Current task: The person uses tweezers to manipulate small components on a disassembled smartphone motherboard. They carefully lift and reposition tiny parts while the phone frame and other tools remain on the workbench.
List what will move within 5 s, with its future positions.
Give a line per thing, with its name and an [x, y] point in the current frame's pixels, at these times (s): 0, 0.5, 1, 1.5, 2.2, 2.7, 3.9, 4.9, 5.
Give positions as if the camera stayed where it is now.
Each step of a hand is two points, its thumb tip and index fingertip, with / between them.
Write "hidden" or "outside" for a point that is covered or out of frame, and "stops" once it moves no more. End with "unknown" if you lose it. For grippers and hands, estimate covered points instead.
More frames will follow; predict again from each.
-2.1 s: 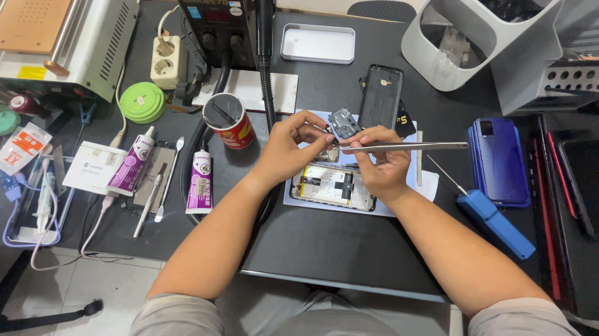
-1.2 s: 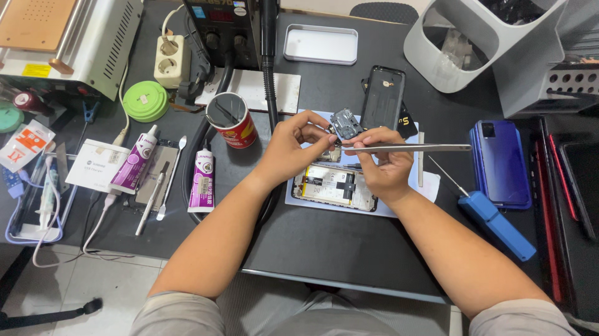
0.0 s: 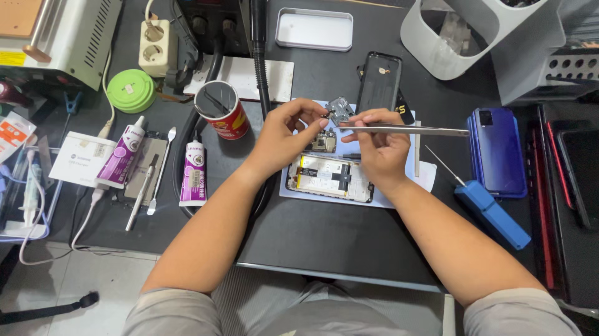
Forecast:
long metal tweezers: [404, 130] [405, 127] [405, 129] [405, 132] [401, 143] [399, 150] [404, 138] [398, 147] [402, 147]
small circuit board: [325, 116] [327, 116] [330, 119] [332, 124] [332, 128] [328, 132] [324, 118] [325, 130] [325, 130]
left hand: [324, 124]/[325, 115] [329, 131]/[333, 106] [331, 136]/[334, 110] [332, 139]/[335, 116] [328, 134]/[333, 122] [328, 133]/[332, 125] [328, 132]/[330, 105] [330, 146]/[332, 117] [331, 147]/[332, 116]
right hand: [358, 126]/[366, 119] [360, 125]/[370, 117] [361, 127]/[370, 119] [359, 129]/[369, 121] [355, 136]/[365, 129] [351, 138]/[360, 132] [360, 127]/[368, 122] [351, 136]/[360, 130] [355, 135]/[364, 129]

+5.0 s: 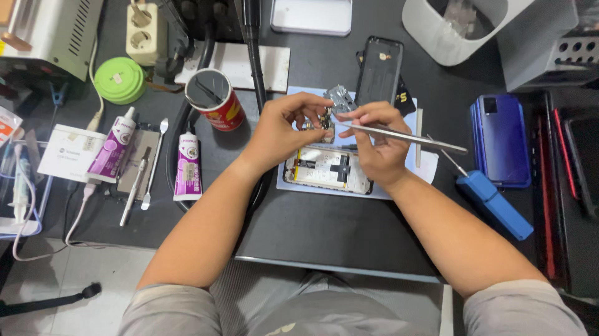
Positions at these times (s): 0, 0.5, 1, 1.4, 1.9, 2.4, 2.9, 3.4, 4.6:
long metal tweezers: [402, 136] [401, 135] [410, 126] [402, 132] [393, 131] stops
right hand: [354, 124]/[363, 118] [355, 124]/[362, 115] [368, 115]/[367, 108] [358, 109]/[360, 98] [349, 119]/[351, 108] [349, 122]/[354, 110] stops

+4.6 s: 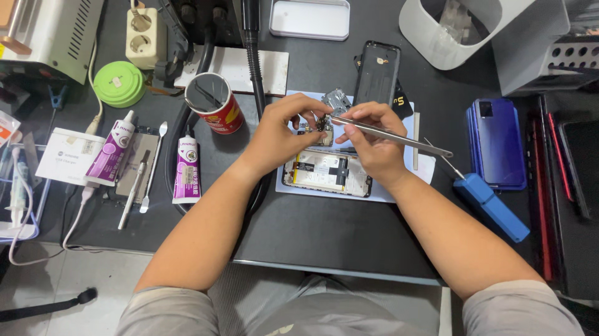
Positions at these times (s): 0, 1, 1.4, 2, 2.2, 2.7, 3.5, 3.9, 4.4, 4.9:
long metal tweezers: [391, 136] [401, 133] [380, 149] [358, 152] [364, 151] [362, 158] [383, 78] [357, 101] [341, 129] [349, 128]
small circuit board: [321, 123] [320, 118] [322, 117] [326, 122] [327, 124] [322, 130] [312, 105] [316, 109] [317, 128] [318, 134]
left hand: [325, 139]/[328, 113] [322, 114]/[330, 105] [322, 115]/[329, 107] [325, 123]/[321, 112] [327, 125]/[324, 120] [327, 140]/[322, 134] [322, 120]/[318, 88] [324, 125]/[319, 96] [329, 139]/[332, 114] [332, 149]/[333, 119]
right hand: [348, 127]/[355, 116] [386, 119]/[362, 109] [348, 122]/[355, 112] [337, 128]/[343, 120] [343, 125]/[348, 120] [339, 130]/[344, 123] [374, 106]/[374, 86] [351, 117]/[355, 102] [332, 134]/[340, 127] [340, 128]/[345, 129]

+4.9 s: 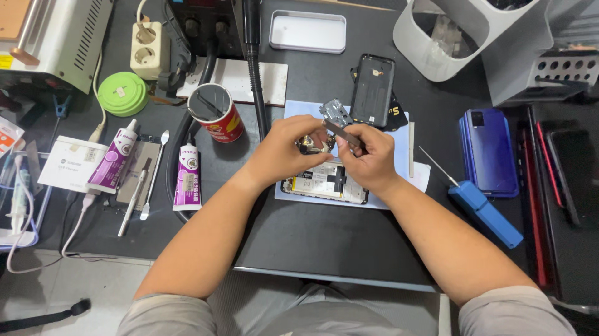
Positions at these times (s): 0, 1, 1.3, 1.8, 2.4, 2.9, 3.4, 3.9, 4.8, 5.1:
long metal tweezers: [346, 136] [388, 123] [415, 129] [406, 129] [400, 131] stops
small circuit board: [316, 142] [322, 135] [321, 131] [320, 128] [321, 134] stops
left hand: [330, 157]/[331, 128] [330, 149]/[333, 119] [329, 144]/[332, 112] [326, 141]/[328, 110] [329, 148]/[331, 116] stops
right hand: [338, 137]/[343, 137] [374, 126]/[362, 138] [398, 131]/[374, 127] [356, 122]/[372, 115] [356, 127]/[362, 117] stops

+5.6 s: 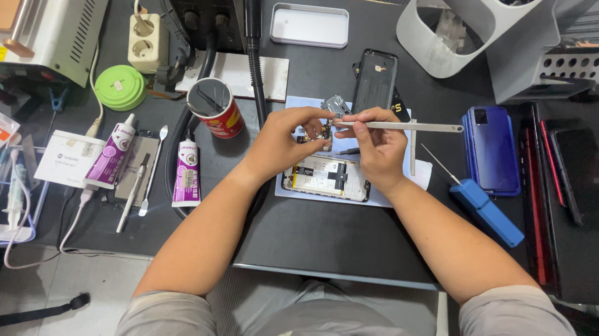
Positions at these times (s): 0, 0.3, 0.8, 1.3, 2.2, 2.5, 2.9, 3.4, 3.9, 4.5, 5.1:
long metal tweezers: [399, 126] [396, 130] [396, 127] [398, 126] [401, 121] [402, 121] [403, 122] [401, 128] [398, 132] [383, 137] [387, 140]
left hand: [329, 145]/[333, 114] [328, 144]/[333, 114] [328, 142]/[331, 111] [329, 143]/[332, 108] stops
right hand: [357, 125]/[359, 118] [355, 126]/[358, 119] [357, 124]/[359, 117] [360, 123]/[361, 116] [368, 121]/[362, 116] [369, 122]/[363, 118] [372, 120]/[366, 116] [360, 125]/[363, 119] [357, 123]/[359, 117] [348, 126]/[353, 116] [352, 127]/[351, 118]

